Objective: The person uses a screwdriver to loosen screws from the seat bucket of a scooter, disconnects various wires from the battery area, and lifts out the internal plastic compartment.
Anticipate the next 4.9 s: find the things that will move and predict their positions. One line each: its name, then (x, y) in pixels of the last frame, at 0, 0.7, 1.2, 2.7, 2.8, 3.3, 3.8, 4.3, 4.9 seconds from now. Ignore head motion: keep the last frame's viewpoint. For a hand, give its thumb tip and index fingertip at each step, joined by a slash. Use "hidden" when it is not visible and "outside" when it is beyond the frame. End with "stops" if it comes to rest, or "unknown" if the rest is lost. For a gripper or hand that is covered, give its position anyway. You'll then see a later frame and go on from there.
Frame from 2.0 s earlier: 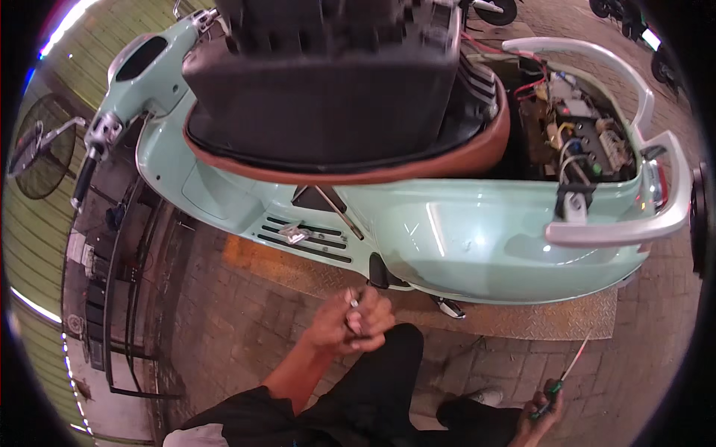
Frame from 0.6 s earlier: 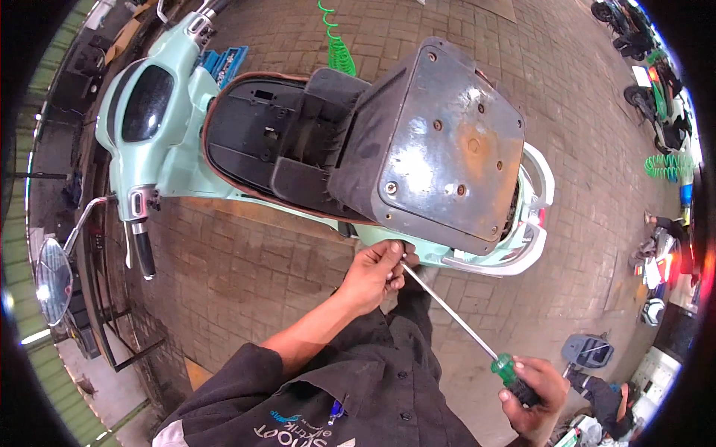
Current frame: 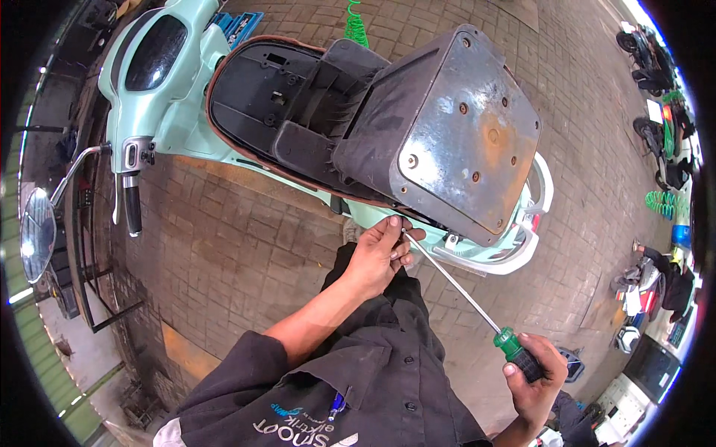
screwdriver with green and black handle: (506, 339) (498, 335) (502, 309) (502, 267) (503, 264) (496, 260) (511, 267) (503, 258) (490, 247)
small metal screw: (403, 230) (406, 219) (405, 211) hidden hidden hidden hidden hidden hidden
left hand: (393, 217)/(410, 225) (398, 208)/(414, 222) (406, 214)/(419, 215) (471, 236)/(487, 248) (475, 240)/(487, 253) (438, 222)/(464, 250) (392, 196)/(408, 217) (396, 197)/(408, 220) (426, 222)/(454, 234)
right hand: (505, 369)/(523, 340) (502, 376)/(529, 343) (514, 352)/(537, 317) (533, 320)/(560, 277) (539, 312)/(566, 259) (520, 304)/(545, 254) (535, 307)/(560, 275) (529, 297)/(553, 251) (508, 284)/(541, 240)

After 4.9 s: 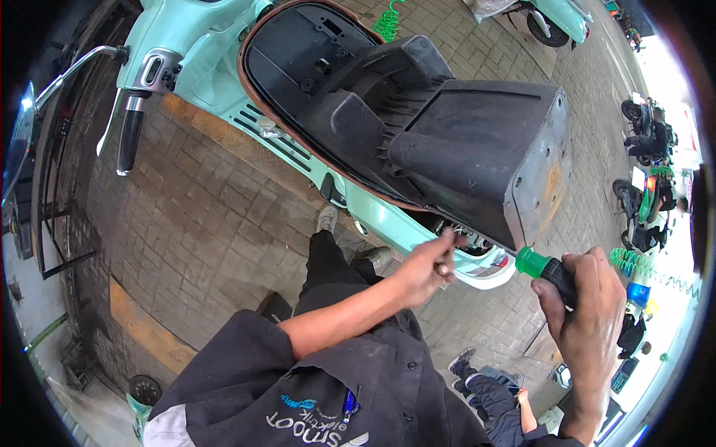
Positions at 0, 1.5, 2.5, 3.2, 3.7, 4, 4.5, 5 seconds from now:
screwdriver with green and black handle: (529, 261) (525, 274) (523, 275) (526, 280) (521, 286) (520, 284) (526, 276) (515, 288)
left hand: (446, 228)/(466, 244) (527, 260)/(535, 287) (522, 258)/(535, 281) (523, 268)/(536, 279) (518, 254)/(519, 289) (511, 263)/(512, 293) (386, 233)/(396, 232) (379, 212)/(399, 220)
right hand: (537, 293)/(571, 263) (546, 331)/(579, 288) (550, 327)/(582, 275) (540, 325)/(578, 288) (530, 326)/(570, 283) (534, 326)/(557, 290) (531, 322)/(576, 281) (524, 331)/(561, 284)

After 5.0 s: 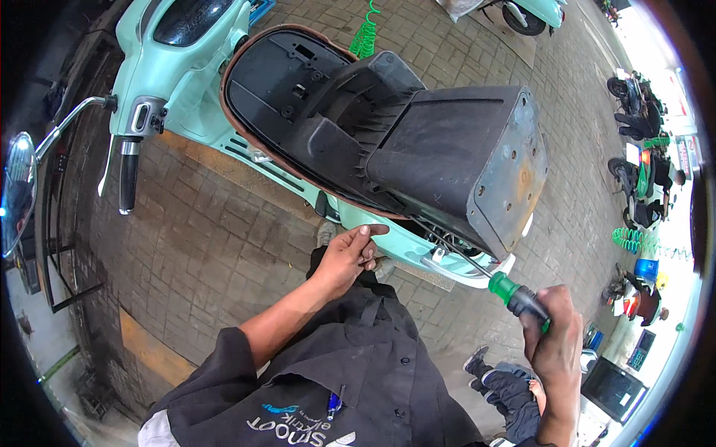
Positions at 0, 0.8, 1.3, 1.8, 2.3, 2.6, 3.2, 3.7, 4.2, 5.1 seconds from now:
screwdriver with green and black handle: (501, 286) (501, 287) (501, 288) (502, 281) (503, 317) (502, 319) (582, 305) (599, 109) (566, 107) (556, 126)
small metal screw: hidden hidden hidden hidden (384, 215) (380, 215) (407, 135) hidden hidden hidden
left hand: (366, 226)/(386, 231) (362, 219)/(368, 220) (368, 219)/(376, 223) (370, 214)/(375, 217) (375, 211)/(390, 216) (372, 207)/(390, 214) (397, 125)/(410, 128) (443, 75)/(447, 70) (413, 101)/(441, 111) (421, 100)/(446, 99)
right hand: (516, 326)/(546, 278) (526, 320)/(558, 279) (524, 329)/(553, 292) (523, 323)/(545, 290) (518, 361)/(545, 332) (518, 363)/(545, 333) (592, 368)/(628, 321) (638, 137)/(644, 116) (597, 120)/(609, 116) (583, 142)/(598, 142)

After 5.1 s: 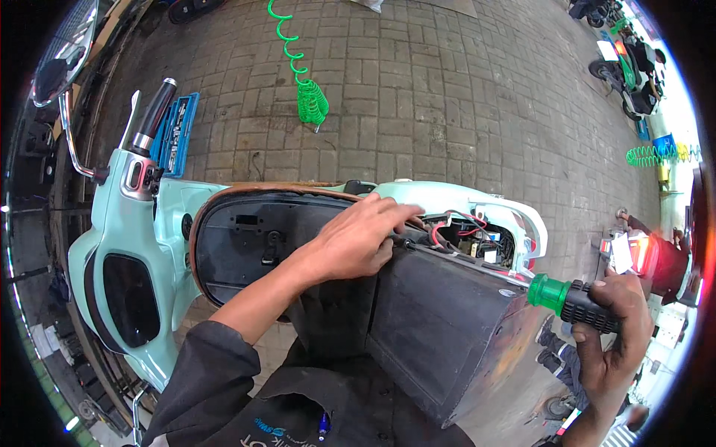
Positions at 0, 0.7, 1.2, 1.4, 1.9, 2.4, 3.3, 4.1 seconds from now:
screwdriver with green and black handle: (546, 293) (539, 308) (550, 297) (551, 300) (543, 293) (558, 298) (546, 300) (543, 304)
left hand: (388, 245)/(414, 225) (571, 317)/(576, 289) (567, 317)/(551, 301) (569, 315)/(548, 301) (557, 321)/(538, 299) (556, 327)/(549, 291) (559, 312)/(549, 294) (561, 298)/(543, 281)
right hand: (568, 340)/(600, 294) (591, 330)/(616, 291) (599, 344)/(630, 296) (610, 348)/(628, 295) (598, 330)/(620, 296) (604, 323)/(647, 251) (593, 335)/(638, 271) (584, 336)/(645, 253)

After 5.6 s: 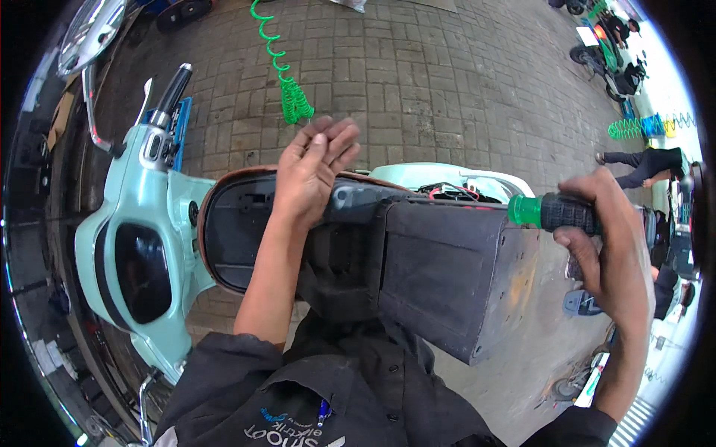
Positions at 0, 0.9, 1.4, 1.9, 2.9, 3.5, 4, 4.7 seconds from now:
screwdriver with green and black handle: (525, 210) (583, 345) (552, 364) (521, 387) (500, 371) (499, 362) (500, 356) (508, 343)
small metal screw: hidden (413, 344) (426, 341) (410, 338) (398, 313) (394, 324) hidden hidden
left hand: (320, 130)/(333, 119) (404, 344)/(405, 332) (413, 336)/(422, 331) (402, 328)/(409, 326) (402, 305)/(412, 305) (445, 338)/(471, 326) (448, 330)/(470, 334) (471, 298)/(488, 307)
right hand: (568, 231)/(574, 197) (607, 357)/(609, 332) (573, 382)/(576, 356) (530, 406)/(541, 400) (527, 396)/(529, 377) (511, 390)/(557, 353) (534, 388)/(569, 361) (526, 386)/(531, 375)

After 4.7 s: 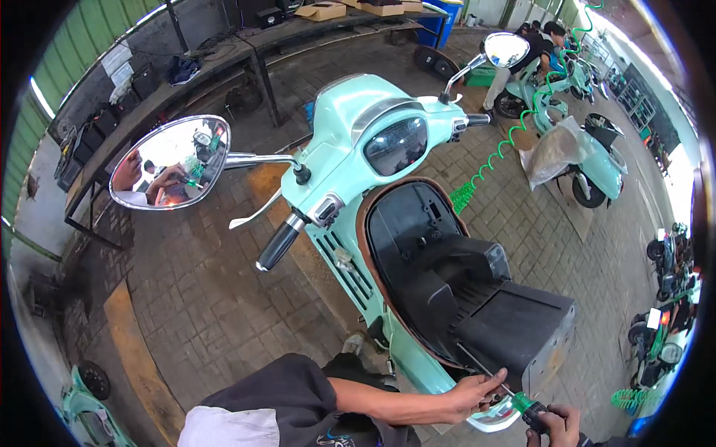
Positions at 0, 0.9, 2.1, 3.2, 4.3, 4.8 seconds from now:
screwdriver with green and black handle: (522, 403) (515, 407) (514, 407) (510, 401) (522, 395) (527, 388)
left hand: (505, 371)/(506, 390) (496, 372)/(492, 389) (481, 362)/(485, 378) (478, 363)/(482, 377) unknown
right hand: (533, 429)/(554, 402) (524, 433)/(551, 405) (530, 431)/(558, 406) (515, 436)/(535, 420) (529, 418)/(535, 396) (529, 406)/(537, 392)

